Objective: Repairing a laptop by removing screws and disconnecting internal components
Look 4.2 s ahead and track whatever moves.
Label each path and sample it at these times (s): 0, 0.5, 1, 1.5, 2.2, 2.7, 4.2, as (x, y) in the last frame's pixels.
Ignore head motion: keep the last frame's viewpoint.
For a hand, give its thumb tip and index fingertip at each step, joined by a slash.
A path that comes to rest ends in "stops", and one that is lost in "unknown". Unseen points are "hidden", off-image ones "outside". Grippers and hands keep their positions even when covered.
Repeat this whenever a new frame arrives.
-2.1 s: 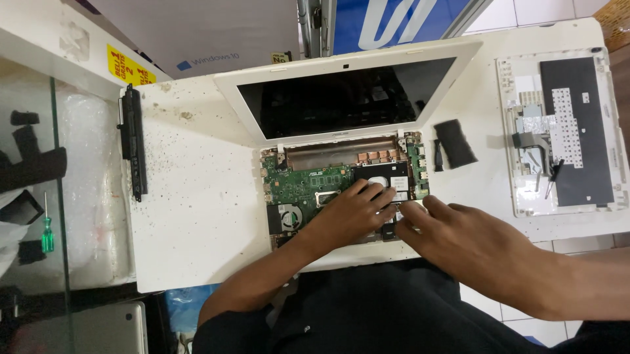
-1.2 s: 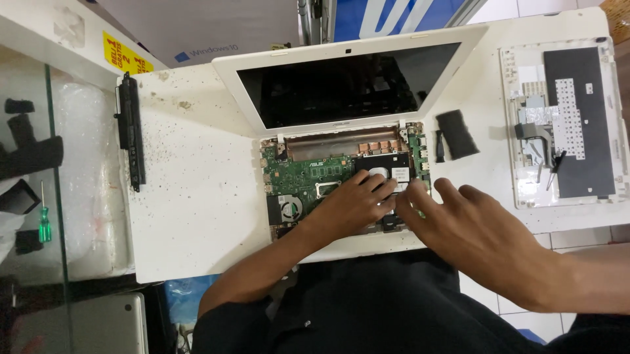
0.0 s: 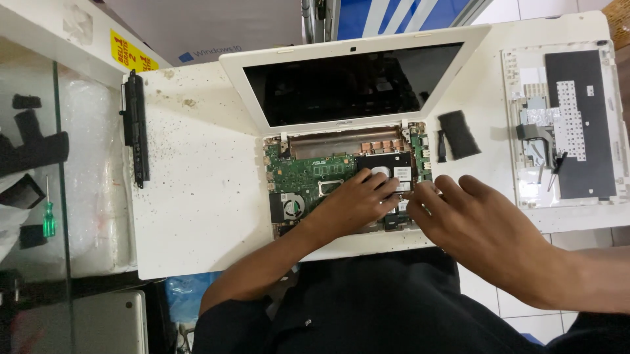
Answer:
right hand: (452, 205)/(431, 209) (452, 205)/(441, 219) (453, 205)/(444, 216) (462, 203)/(442, 206) (455, 200)/(443, 206) (452, 200)/(437, 208) (443, 209)/(415, 209)

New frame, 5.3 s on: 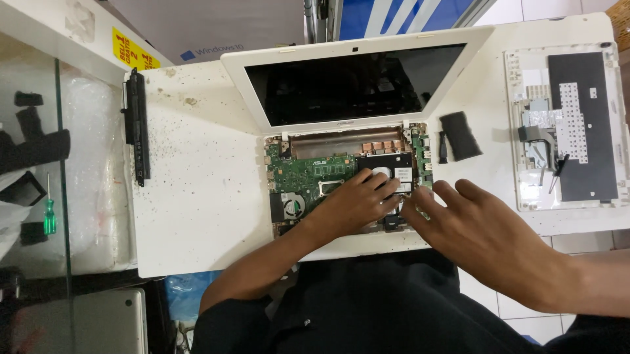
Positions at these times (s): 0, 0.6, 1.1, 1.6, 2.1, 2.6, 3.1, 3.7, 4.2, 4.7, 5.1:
yellow and black screwdriver: (409, 198) (409, 198) (411, 197) (411, 198) (409, 196) (410, 198) (409, 198) (412, 204) (412, 208) (417, 208) (413, 200)
right hand: (456, 215)/(420, 210) (452, 212)/(421, 210) (454, 211)/(442, 220) (455, 212)/(429, 214) (465, 212)/(434, 211) (448, 204)/(438, 214) (453, 207)/(433, 213) (455, 214)/(418, 207) (449, 215)/(416, 207) (452, 217)/(415, 203) (455, 215)/(419, 204)

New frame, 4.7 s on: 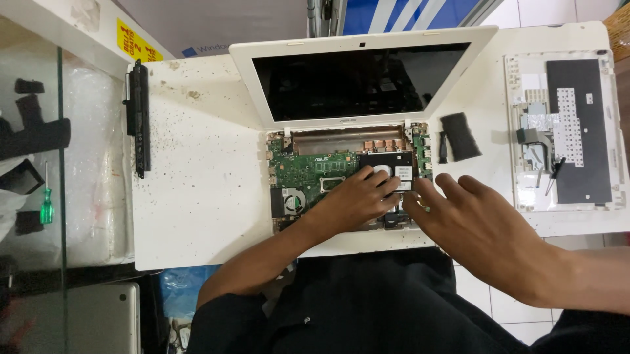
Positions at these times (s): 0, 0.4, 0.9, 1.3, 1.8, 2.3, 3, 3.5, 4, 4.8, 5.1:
yellow and black screwdriver: (419, 203) (415, 195) (416, 197) (452, 187) (438, 181) (443, 176) (407, 181) (406, 181) (411, 184) (420, 179) (425, 174)
left hand: (382, 204)/(395, 195) (383, 204)/(396, 193) (398, 198)/(401, 184) (392, 177)/(392, 163) (384, 166)/(384, 158) (386, 157)/(389, 149) (375, 145)/(373, 140) (366, 148)/(364, 144) (368, 155)/(364, 153) (359, 154)/(362, 156) (365, 148)/(363, 150)
right hand: (453, 212)/(418, 197) (456, 209)/(421, 198) (469, 215)/(437, 202) (443, 199)/(466, 182) (436, 187)/(468, 181) (441, 182)/(472, 179) (398, 194)/(425, 194) (402, 192)/(428, 192) (407, 193)/(437, 193) (419, 186)/(450, 185) (434, 183)/(464, 181)

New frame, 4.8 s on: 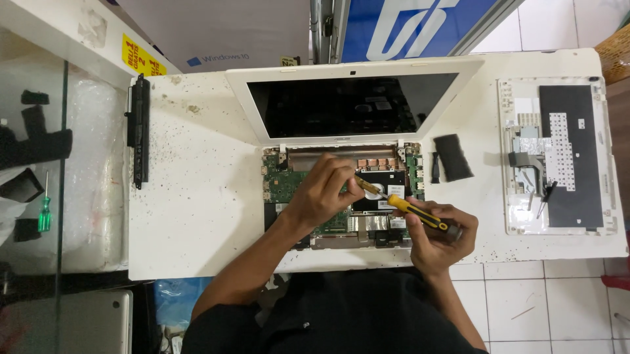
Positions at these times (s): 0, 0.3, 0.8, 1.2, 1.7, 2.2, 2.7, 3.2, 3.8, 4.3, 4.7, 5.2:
yellow and black screwdriver: (408, 206) (412, 202) (438, 199) (435, 197) (433, 197) (430, 199) (431, 197) (417, 199) (427, 206) (426, 212) (434, 199) (448, 189)
left hand: (349, 179)/(352, 182) (354, 174)/(352, 176) (357, 173)/(362, 168) (358, 171)/(362, 168) (358, 167)/(362, 165) (358, 168)/(363, 163) (359, 174)/(366, 169) (357, 182)/(363, 179) (360, 199)/(363, 195) (365, 214)/(367, 211) (371, 211)/(374, 211) (382, 209)/(378, 186)
right hand: (406, 214)/(436, 214) (420, 211)/(450, 211) (468, 206)/(483, 199) (462, 207)/(481, 202) (458, 208)/(476, 201) (454, 209)/(473, 205) (446, 207)/(480, 197) (429, 212)/(445, 194) (438, 216)/(447, 203) (444, 219)/(459, 208) (451, 197)/(466, 180) (472, 187)/(509, 186)

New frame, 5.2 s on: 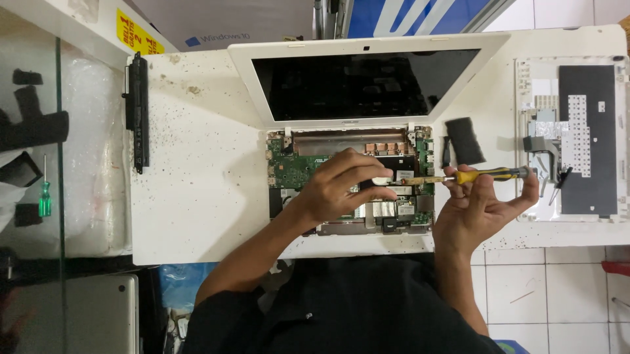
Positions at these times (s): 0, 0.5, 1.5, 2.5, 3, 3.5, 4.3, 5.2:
yellow and black screwdriver: (462, 177) (464, 180) (438, 183) (435, 182) (432, 183) (434, 179) (442, 180) (439, 195)
left hand: (394, 198)/(391, 174) (389, 185)/(391, 178) (373, 183)/(371, 175) (364, 181)/(367, 176) (356, 177)/(361, 170) (359, 169)/(366, 160) (363, 161)/(374, 152) (363, 161)/(371, 153)
right hand: (489, 175)/(527, 173) (492, 181)/(534, 182) (467, 184)/(495, 187) (464, 184)/(491, 186) (458, 186)/(489, 188) (459, 187)/(492, 192) (463, 186)/(501, 204) (456, 205)/(503, 232)

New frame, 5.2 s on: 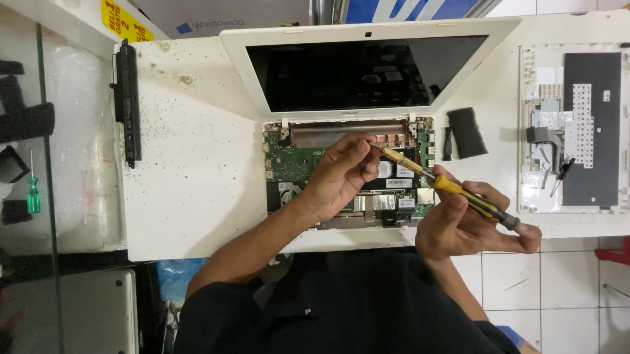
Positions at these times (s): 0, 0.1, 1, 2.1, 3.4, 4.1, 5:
yellow and black screwdriver: (445, 185) (443, 186) (470, 192) (485, 193) (530, 170) (508, 160) (463, 129)
left hand: (365, 150)/(374, 141) (364, 150)/(374, 142) (387, 167)/(391, 157) (394, 170)/(396, 160) (383, 182)/(404, 176) (404, 193)/(405, 165) (392, 176)/(399, 162)
right hand: (462, 195)/(511, 223) (461, 195)/(509, 225) (492, 204)/(541, 231) (502, 198)/(570, 231) (509, 161)/(596, 171) (478, 158)/(561, 167) (442, 129)/(504, 126)

